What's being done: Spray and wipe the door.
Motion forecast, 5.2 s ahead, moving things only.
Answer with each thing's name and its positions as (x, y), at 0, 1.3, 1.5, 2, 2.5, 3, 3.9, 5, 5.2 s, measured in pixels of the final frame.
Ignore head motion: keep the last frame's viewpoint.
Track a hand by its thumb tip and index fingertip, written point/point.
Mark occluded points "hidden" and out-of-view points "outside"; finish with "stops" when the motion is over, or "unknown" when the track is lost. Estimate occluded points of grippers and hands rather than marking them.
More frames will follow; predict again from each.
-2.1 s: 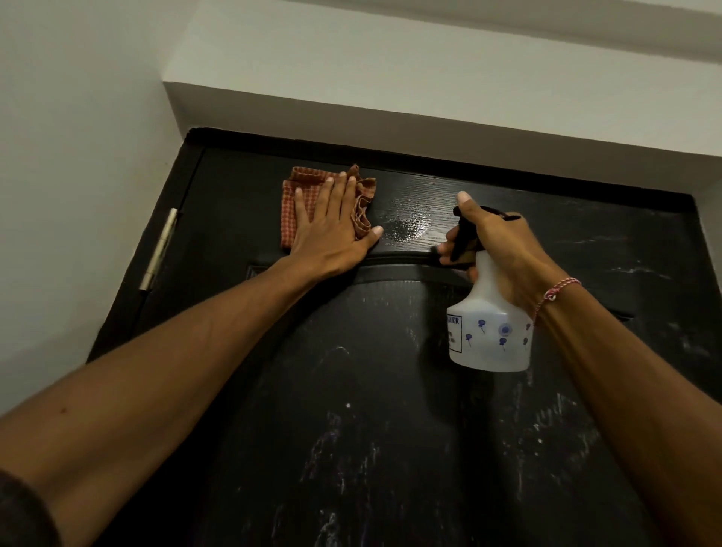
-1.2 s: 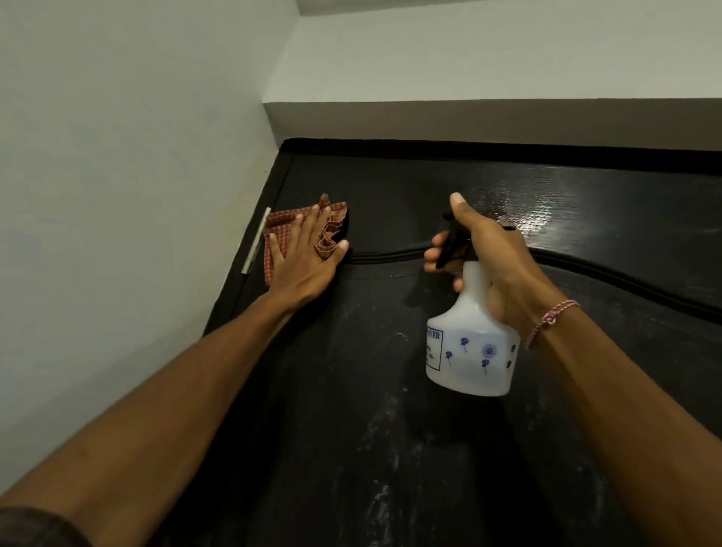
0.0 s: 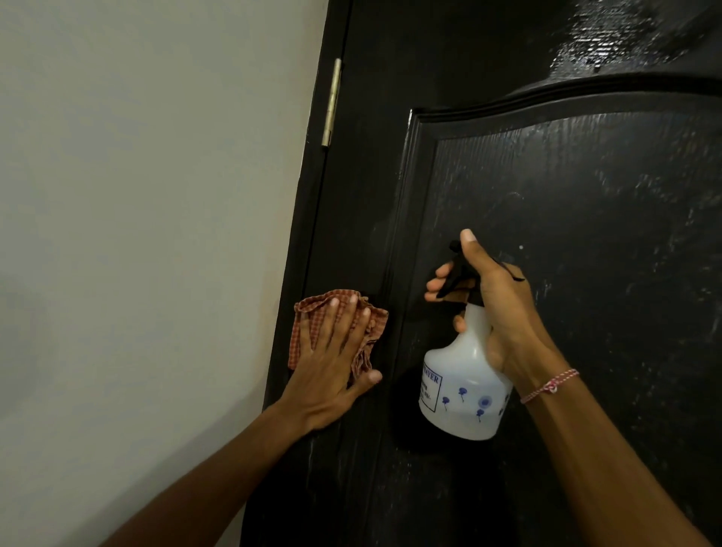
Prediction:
red checkered cloth: (336, 332) (381, 37) (385, 39) (489, 9) (571, 18) outside (641, 4) outside outside
white spray bottle with black trigger: (467, 367) (530, 189) (571, 175) (708, 169) outside outside outside outside outside
left hand: (372, 359)/(360, 306) (418, 37)/outside (425, 33)/outside (541, 0)/outside (605, 34)/outside outside outside outside outside
right hand: (465, 234)/(439, 271) (530, 32)/(500, 93) (583, 12)/(544, 75) outside/(691, 54) outside outside outside outside outside

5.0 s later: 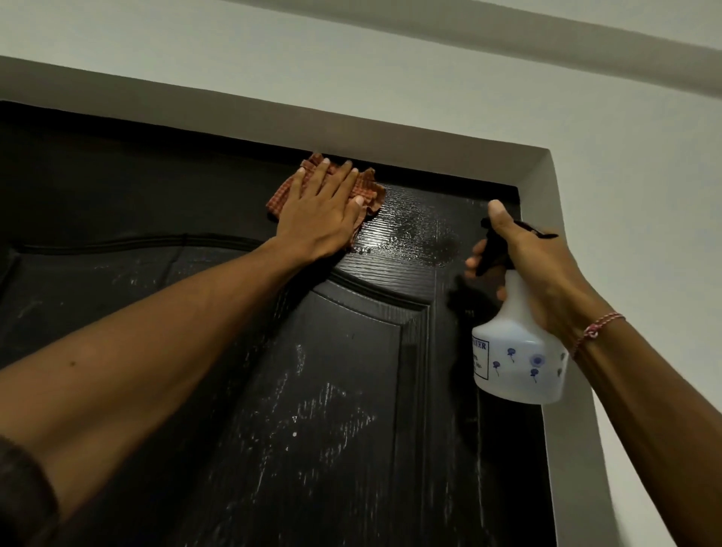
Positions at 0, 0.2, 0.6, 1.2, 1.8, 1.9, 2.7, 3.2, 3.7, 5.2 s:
red checkered cloth: (327, 197) (371, 207) (374, 229) (425, 236) (436, 238) (440, 222) (474, 265) (463, 312) (463, 363) outside
white spray bottle with black trigger: (518, 335) (524, 344) (534, 355) (605, 431) (631, 462) (639, 451) (611, 494) outside outside hidden
left hand: (361, 199)/(355, 168) (401, 214)/(395, 182) (400, 236)/(400, 203) (464, 246)/(455, 211) (471, 246)/(467, 210) (476, 228)/(466, 195) (506, 281)/(512, 247) (495, 343)/(511, 306) (495, 394)/(515, 350) outside
right hand: (493, 198)/(477, 247) (491, 212)/(485, 260) (516, 218)/(505, 266) (573, 269)/(538, 319) (604, 285)/(563, 335) (607, 279)/(567, 329) (571, 309)/(541, 360) (522, 435)/(506, 488) (559, 529)/outside outside

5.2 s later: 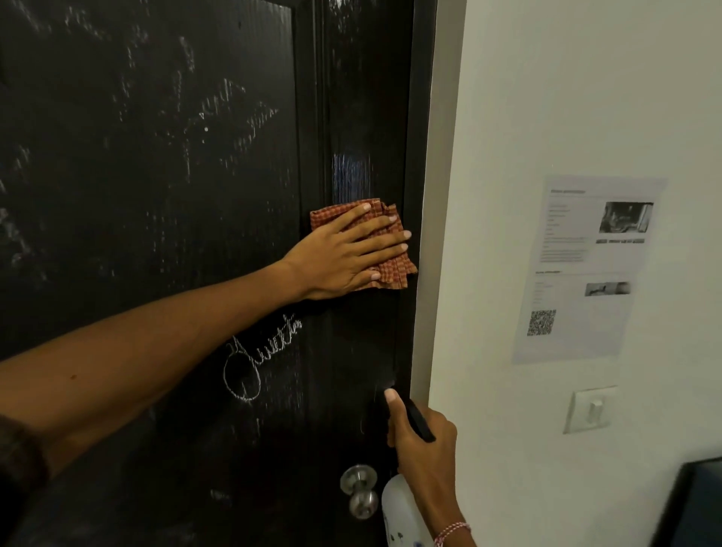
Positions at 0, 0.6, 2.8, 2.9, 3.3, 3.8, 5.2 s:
red checkered cloth: (362, 244) (364, 303) hidden hidden outside outside outside
white spray bottle with black trigger: (404, 502) outside hidden hidden (343, 191) (341, 164) outside
left hand: (381, 274)/(404, 238) (382, 334)/(402, 299) unknown
right hand: (393, 402)/(392, 431) (398, 470)/(394, 496) unknown

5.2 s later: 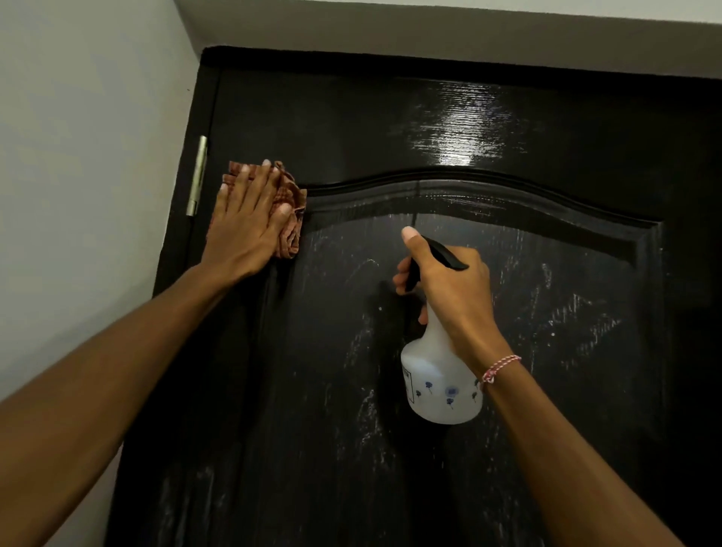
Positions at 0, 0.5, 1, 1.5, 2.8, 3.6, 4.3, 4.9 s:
red checkered cloth: (263, 209) (244, 246) (313, 246) (374, 247) (544, 254) (522, 254) (369, 269) (303, 285)
white spray bottle with black trigger: (439, 358) (435, 367) (505, 374) (566, 381) outside outside (608, 471) (501, 472)
left hand: (282, 209)/(268, 171) (273, 242)/(253, 201) (345, 247)/(326, 204) (408, 254)/(395, 207) (595, 272)/(575, 223) (555, 267)/(546, 220) (400, 280)/(394, 235) (333, 291)/(322, 246)
right hand: (407, 231)/(399, 271) (394, 239)/(392, 281) (455, 249)/(454, 291) (523, 252)/(517, 294) outside/(713, 328) (701, 329)/(688, 364) (559, 332)/(549, 375) (448, 337)/(447, 381)

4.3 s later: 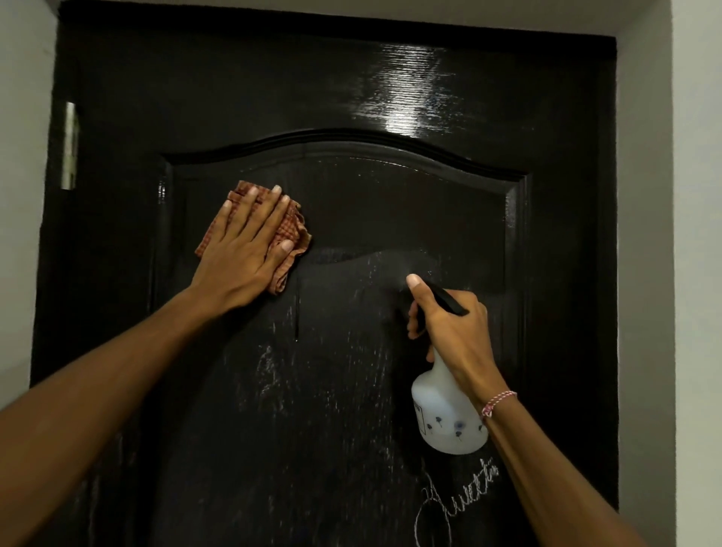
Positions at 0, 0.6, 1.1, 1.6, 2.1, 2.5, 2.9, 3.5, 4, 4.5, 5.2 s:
red checkered cloth: (255, 233) (190, 253) (181, 277) (184, 299) (212, 296) (280, 291) (347, 297) (437, 311) (457, 337) (394, 348) (223, 374)
white spray bottle with black trigger: (446, 390) (355, 400) (300, 449) (273, 498) (349, 492) (425, 501) (506, 516) outside outside outside outside
left hand: (285, 243)/(279, 199) (221, 257)/(209, 214) (212, 283)/(198, 237) (218, 307)/(203, 259) (250, 301)/(231, 256) (317, 297)/(298, 251) (383, 304)/(366, 259) (474, 324)/(457, 276) (493, 351)/(477, 303) (423, 367)/(416, 318) (257, 387)/(249, 337)
right hand: (413, 278)/(411, 317) (313, 291)/(320, 330) (254, 335)/(262, 376) (234, 382)/(238, 421) (322, 375)/(323, 417) (393, 382)/(392, 425) (469, 398)/(466, 440) (569, 430)/(559, 469) (561, 473)/(559, 520) (489, 499)/(484, 546) outside

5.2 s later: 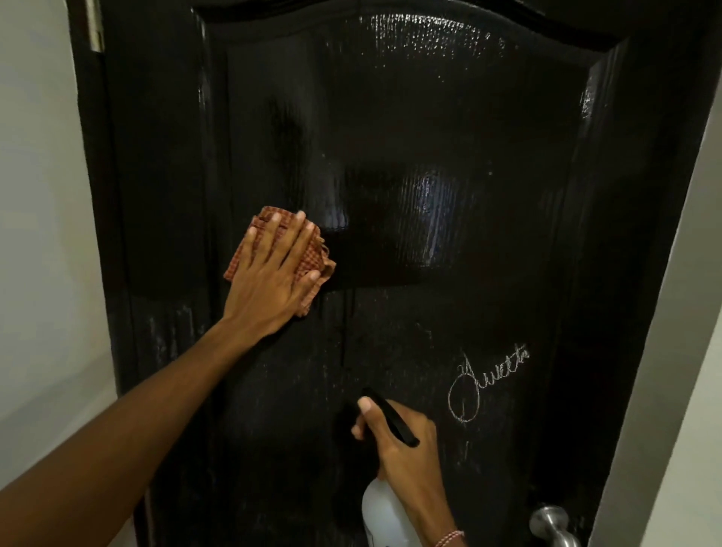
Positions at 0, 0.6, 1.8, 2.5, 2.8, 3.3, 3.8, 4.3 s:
red checkered cloth: (280, 258) (233, 283) (413, 302) (526, 325) (459, 329) (329, 361) (255, 357) (179, 308)
white spray bottle with black trigger: (388, 502) (316, 546) (541, 528) outside outside outside outside (299, 539)
left hand: (312, 272)/(302, 224) (267, 295)/(253, 248) (445, 318)/(434, 272) (545, 354)/(554, 311) (478, 354)/(487, 311) (348, 383)/(351, 340) (277, 377)/(277, 332) (216, 313)/(191, 270)
right hand: (364, 400)/(360, 433) (296, 438)/(296, 481) (519, 433)/(509, 465) (571, 457)/(552, 487) (537, 461)/(529, 483) (457, 467)/(450, 499) (359, 467)/(352, 496) (287, 444)/(279, 474)

